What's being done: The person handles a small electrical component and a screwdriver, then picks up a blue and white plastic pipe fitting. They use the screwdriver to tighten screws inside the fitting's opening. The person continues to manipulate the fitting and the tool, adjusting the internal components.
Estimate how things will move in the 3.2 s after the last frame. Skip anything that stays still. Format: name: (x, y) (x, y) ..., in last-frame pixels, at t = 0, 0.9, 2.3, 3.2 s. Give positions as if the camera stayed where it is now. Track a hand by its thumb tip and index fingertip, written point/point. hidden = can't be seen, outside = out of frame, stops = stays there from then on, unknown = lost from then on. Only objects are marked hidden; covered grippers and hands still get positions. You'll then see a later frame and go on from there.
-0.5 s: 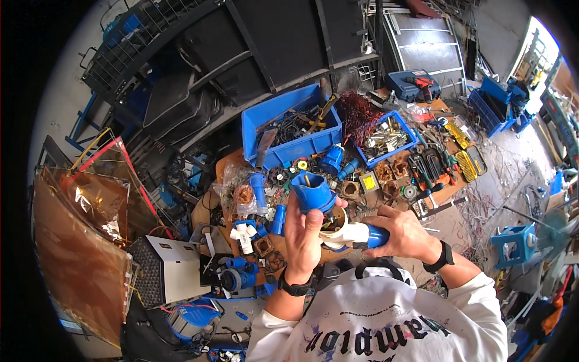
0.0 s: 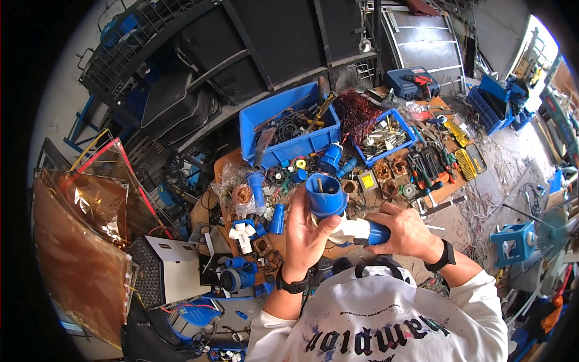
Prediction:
blue cylindrical plug head with brass pins: (325, 195) (329, 221) (340, 239) (335, 237)
blue and white plastic fitting body: (353, 232) (362, 236) (287, 243) (284, 243)
left hand: (340, 217)/(317, 178) (359, 243)/(348, 222) (351, 232)/(338, 226) (347, 233)/(334, 224)
right hand: (372, 251)/(368, 219) (376, 252)/(369, 222) (428, 268)/(451, 249) (393, 268)/(389, 249)

